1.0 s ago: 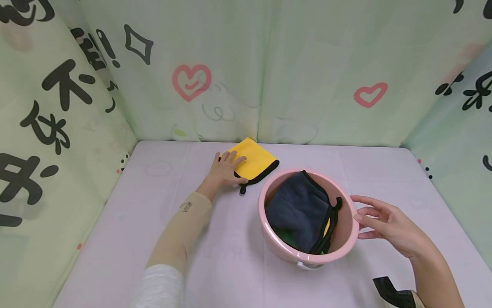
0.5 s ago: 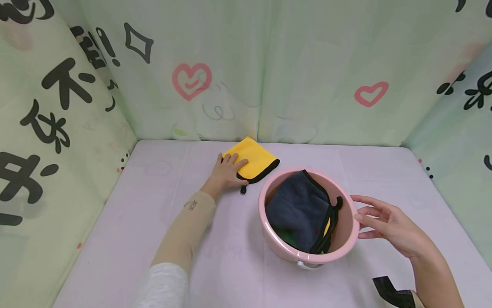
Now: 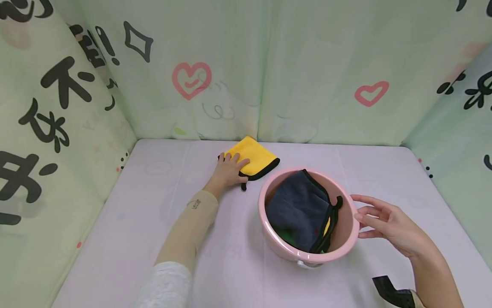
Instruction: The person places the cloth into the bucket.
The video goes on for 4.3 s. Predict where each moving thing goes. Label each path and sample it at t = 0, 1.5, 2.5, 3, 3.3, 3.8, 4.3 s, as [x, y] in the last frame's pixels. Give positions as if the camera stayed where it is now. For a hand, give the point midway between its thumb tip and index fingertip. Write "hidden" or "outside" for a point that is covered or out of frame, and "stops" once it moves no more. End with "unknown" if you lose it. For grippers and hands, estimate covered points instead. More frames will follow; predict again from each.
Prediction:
yellow cloth with black trim: [251, 158] [258, 158] [304, 180] [315, 206] [316, 214] stops
left hand: [255, 168] [258, 158] [292, 175] [304, 197] [312, 207] [315, 215] [315, 225]

